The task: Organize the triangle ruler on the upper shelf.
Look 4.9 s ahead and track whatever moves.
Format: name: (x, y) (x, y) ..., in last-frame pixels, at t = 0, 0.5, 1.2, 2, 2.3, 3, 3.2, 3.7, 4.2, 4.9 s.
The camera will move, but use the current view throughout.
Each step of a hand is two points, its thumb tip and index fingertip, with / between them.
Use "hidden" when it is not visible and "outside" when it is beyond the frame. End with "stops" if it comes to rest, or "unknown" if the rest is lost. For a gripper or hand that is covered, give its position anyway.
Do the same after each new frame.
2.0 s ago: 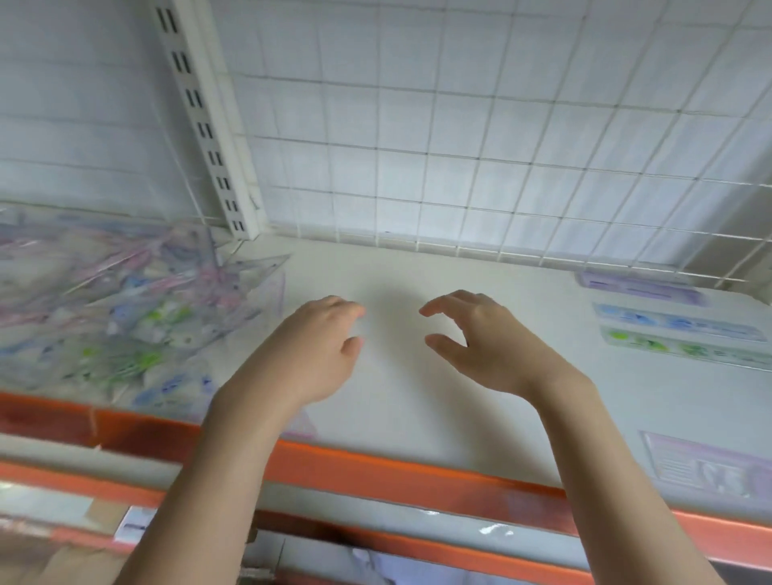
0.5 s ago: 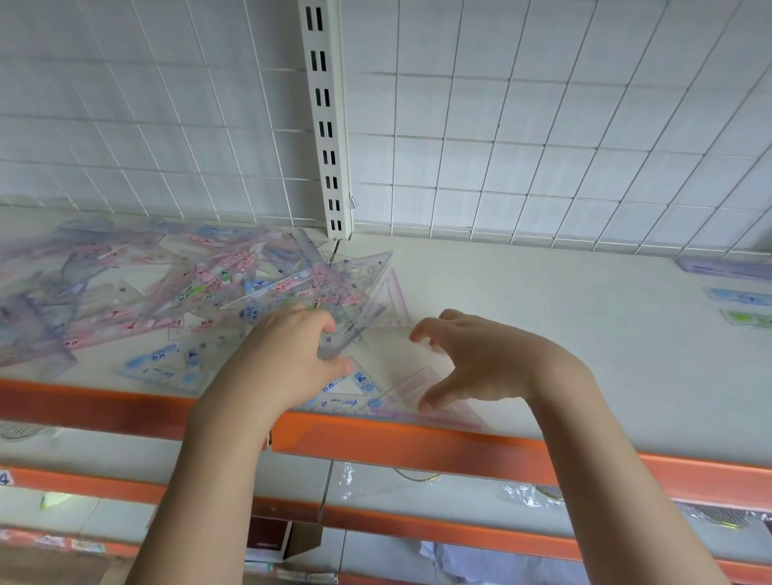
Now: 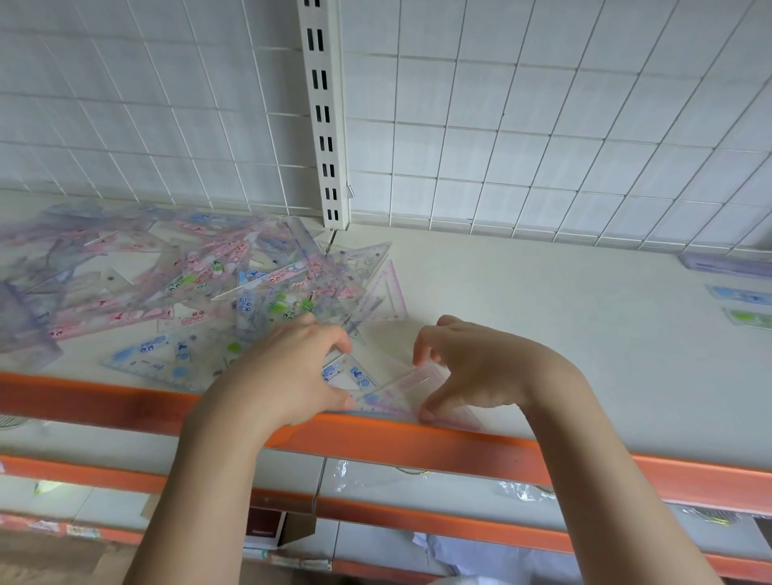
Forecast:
pink isosceles triangle ruler: (414, 397) (414, 396) (419, 394) (487, 334) (500, 289) (511, 287) (522, 292) (518, 297) (487, 250) (426, 246)
long pink triangle ruler: (385, 296) (385, 296) (394, 286) (408, 259) (416, 240) (472, 223) (474, 250) (455, 269) (373, 258) (340, 260)
left hand: (361, 396)/(357, 339) (359, 403)/(353, 339) (412, 295)/(357, 264) (400, 243)/(396, 247) (411, 228)/(412, 242) (452, 249)/(485, 206) (464, 266)/(463, 225) (460, 278)/(439, 244) (379, 270)/(339, 219) (342, 273)/(294, 226)
right hand: (413, 412)/(405, 356) (414, 413)/(419, 353) (418, 416)/(426, 354) (517, 303)/(500, 312) (528, 257)/(507, 261) (514, 308)/(510, 242) (524, 308)/(530, 238) (519, 310)/(521, 258) (485, 263)/(495, 228) (434, 244)/(436, 245)

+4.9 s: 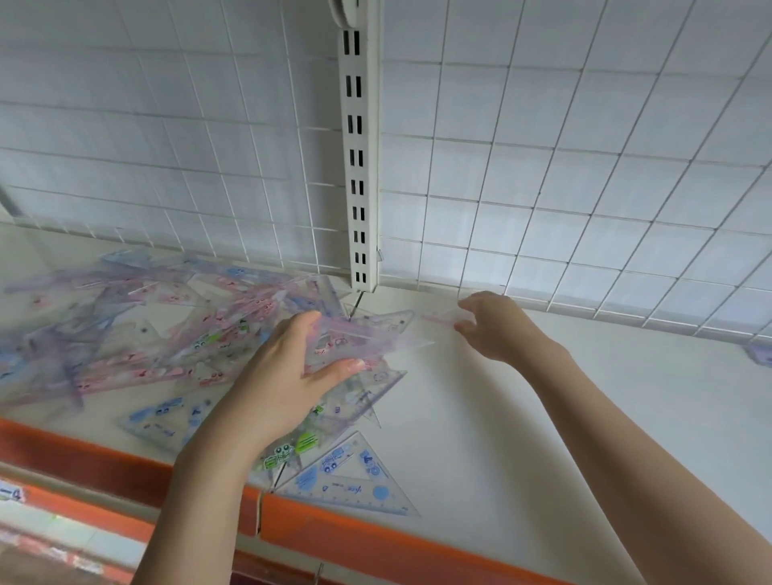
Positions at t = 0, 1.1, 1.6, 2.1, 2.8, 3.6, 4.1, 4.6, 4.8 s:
pink isosceles triangle ruler: (452, 315) (419, 310) (418, 310) (430, 310) (436, 311) (442, 311) stops
long pink triangle ruler: (359, 338) (369, 339) (367, 337) (392, 338) (505, 324) (659, 358) (661, 351) (669, 355) (658, 349)
left hand: (360, 354)/(317, 297) (370, 353)/(330, 288) (367, 353)/(326, 286) (395, 353)/(354, 288) (521, 336)/(489, 303) (679, 351)/(635, 317) (724, 384)/(663, 351) (726, 386)/(669, 344) (723, 385)/(665, 340)
right hand: (461, 315)/(463, 315) (425, 319)/(434, 331) (426, 321)/(431, 333) (439, 327)/(439, 327) (595, 344)/(580, 323) (752, 401)/(734, 377) outside/(764, 395) outside/(762, 404) outside/(750, 393)

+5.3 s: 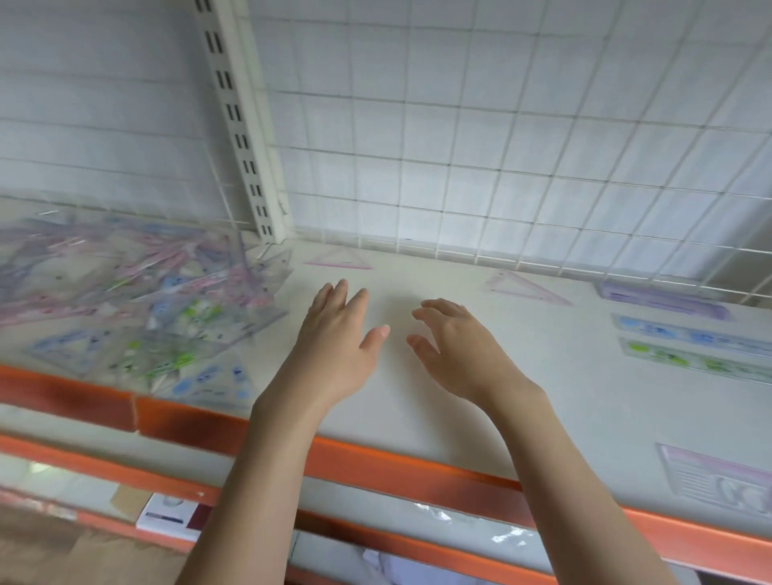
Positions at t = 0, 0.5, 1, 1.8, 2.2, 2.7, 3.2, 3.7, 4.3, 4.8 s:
blue patterned triangle ruler: (220, 384) (220, 384) (220, 384) (217, 383) (212, 379) (282, 331) (326, 289) (314, 288) stops
green patterned triangle ruler: hidden hidden (181, 362) (180, 354) (178, 328) (194, 272) (224, 299) (217, 291) (206, 272) (279, 305)
left hand: (383, 317)/(362, 278) (234, 329)/(229, 289) (187, 342)/(188, 305) (195, 365)/(203, 327) (183, 331)/(189, 302) (192, 272)/(211, 246) (209, 301)/(240, 292) (199, 302)/(243, 299) (234, 296)/(241, 297) (291, 325)/(288, 255)
right hand: (409, 330)/(411, 303) (271, 349)/(279, 310) (222, 337)/(242, 299) (208, 402)/(228, 347) (208, 405)/(225, 349) (303, 314)/(291, 295) (347, 277)/(345, 259) (324, 303)/(329, 308) (319, 304)/(327, 315) (367, 307)/(378, 276)

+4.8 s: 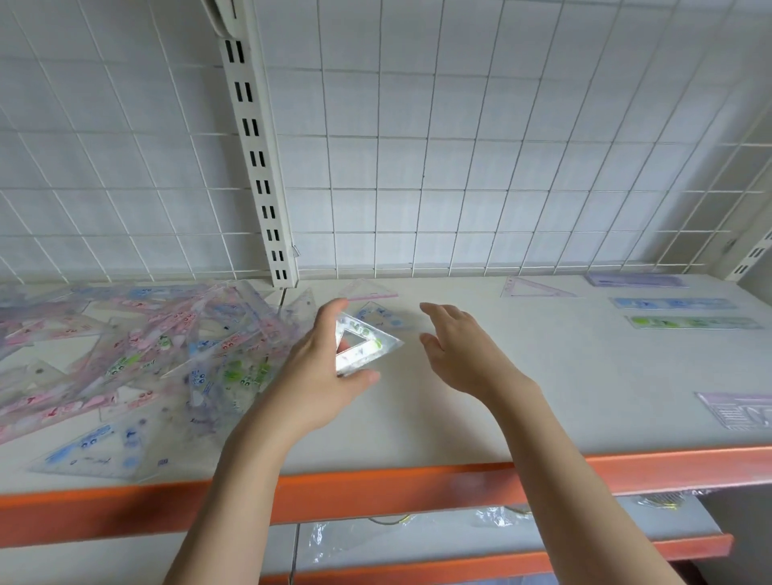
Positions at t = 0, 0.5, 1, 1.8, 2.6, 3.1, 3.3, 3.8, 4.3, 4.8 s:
green patterned triangle ruler: (361, 344) (389, 339) (403, 357) (385, 358) (383, 358) (374, 363) stops
purple patterned triangle ruler: hidden hidden hidden hidden hidden hidden hidden (301, 366) (295, 370) (333, 311)
left hand: (373, 362)/(354, 292) (402, 371)/(400, 304) (399, 360)/(420, 347) (438, 399)/(403, 367) (424, 395)/(398, 362) (362, 356)/(349, 338) (296, 369)/(285, 346) (250, 403)/(236, 365) (243, 405)/(229, 369) (273, 374)/(268, 345)
right hand: (424, 331)/(421, 300) (450, 341)/(449, 317) (442, 347)/(441, 323) (441, 344)/(438, 322) (441, 346)/(438, 318) (400, 333)/(398, 305) (352, 340)/(355, 315) (287, 364)/(329, 342) (275, 380)/(319, 351) (342, 320)/(346, 326)

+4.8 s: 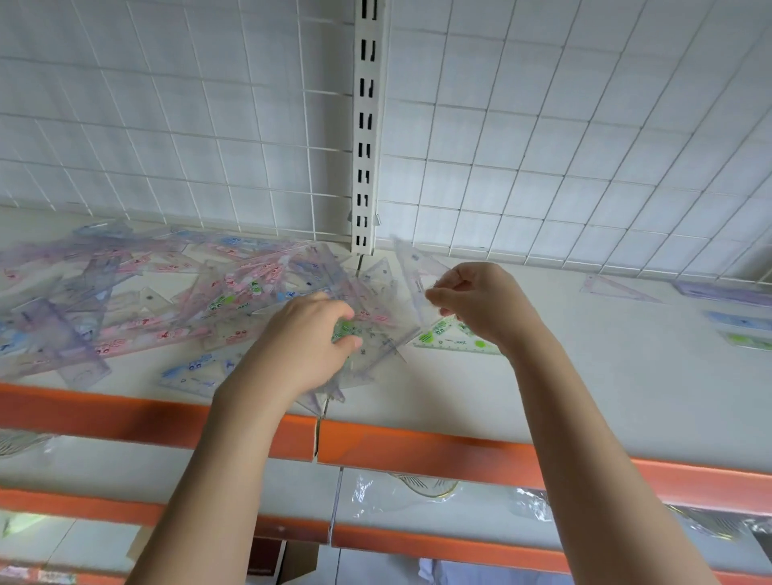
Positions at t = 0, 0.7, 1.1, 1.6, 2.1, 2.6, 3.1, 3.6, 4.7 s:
purple patterned triangle ruler: (422, 280) (492, 308) (484, 315) (481, 317) (492, 312) (487, 342) (471, 377) (461, 394) (460, 392)
purple patterned triangle ruler: hidden (384, 341) (375, 342) (369, 338) (383, 303) (410, 292) (402, 330) (413, 362) (460, 389)
left hand: (363, 331)/(356, 303) (388, 361)/(400, 316) (377, 363)/(383, 322) (366, 350)/(383, 322) (379, 290)/(391, 287) (402, 282)/(402, 290) (414, 342)/(394, 284) (422, 376)/(401, 303) (394, 341)/(389, 306)
right hand: (431, 289)/(434, 296) (502, 300)/(504, 306) (497, 304)/(498, 311) (497, 305)/(499, 311) (515, 298)/(510, 306) (481, 362)/(502, 307) (461, 388)/(476, 328) (467, 400)/(481, 335) (462, 345)/(458, 312)

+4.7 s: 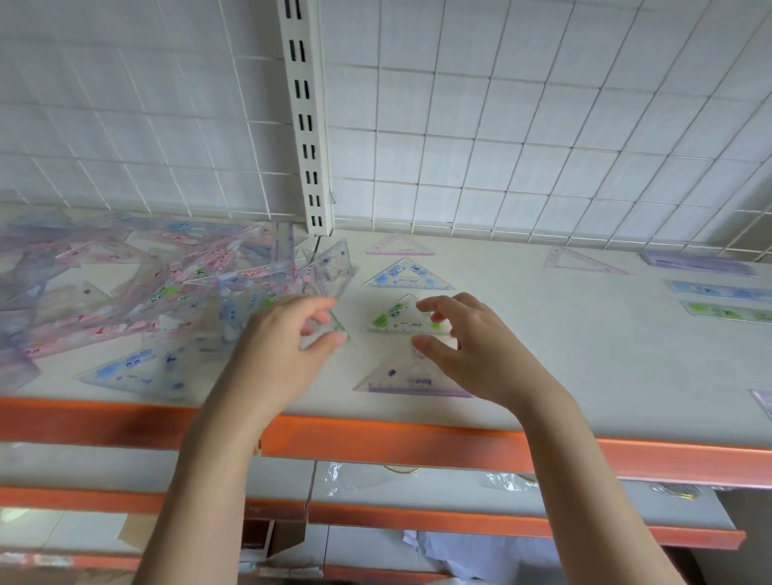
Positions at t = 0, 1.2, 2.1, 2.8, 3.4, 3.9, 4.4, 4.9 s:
purple patterned triangle ruler: (332, 270) (329, 265) (398, 252) (425, 278) (428, 285) (416, 276) (445, 257) (447, 336)
purple patterned triangle ruler: hidden hidden (337, 258) (340, 258) (342, 258) (334, 233) (332, 244) (331, 308)
left hand: (341, 329)/(337, 292) (244, 310)/(243, 279) (347, 254)/(330, 232) (357, 281)/(320, 259) (364, 267)/(313, 256) (350, 257)/(322, 247) (331, 227)/(297, 189) (313, 293)/(292, 287)
right hand: (411, 330)/(410, 295) (319, 288)/(355, 266) (405, 238)/(412, 242) (432, 263)/(441, 271) (439, 265)/(449, 275) (430, 268)/(436, 278) (430, 264)/(455, 226) (423, 361)/(442, 276)

